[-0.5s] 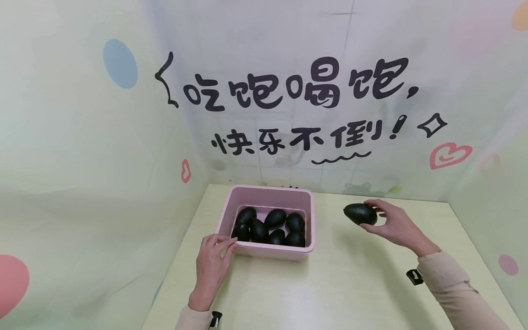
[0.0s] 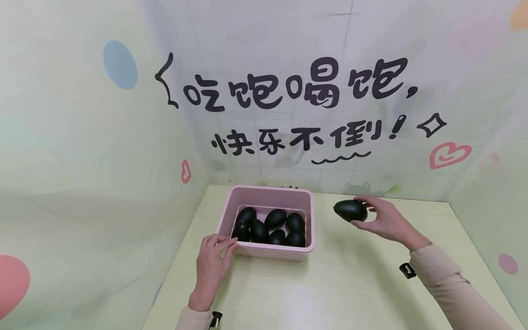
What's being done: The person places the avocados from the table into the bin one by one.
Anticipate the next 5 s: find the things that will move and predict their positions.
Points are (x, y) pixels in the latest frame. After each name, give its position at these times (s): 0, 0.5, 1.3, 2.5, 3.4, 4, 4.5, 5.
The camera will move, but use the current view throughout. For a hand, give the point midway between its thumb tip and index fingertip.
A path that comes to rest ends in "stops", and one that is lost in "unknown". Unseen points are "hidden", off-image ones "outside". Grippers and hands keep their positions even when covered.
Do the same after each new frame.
dark green avocado: (351, 211) (340, 206) (320, 203) (291, 203) (283, 205) (282, 223) stops
right hand: (345, 211) (335, 207) (315, 204) (284, 204) (275, 203) (277, 200) (281, 199) (288, 199)

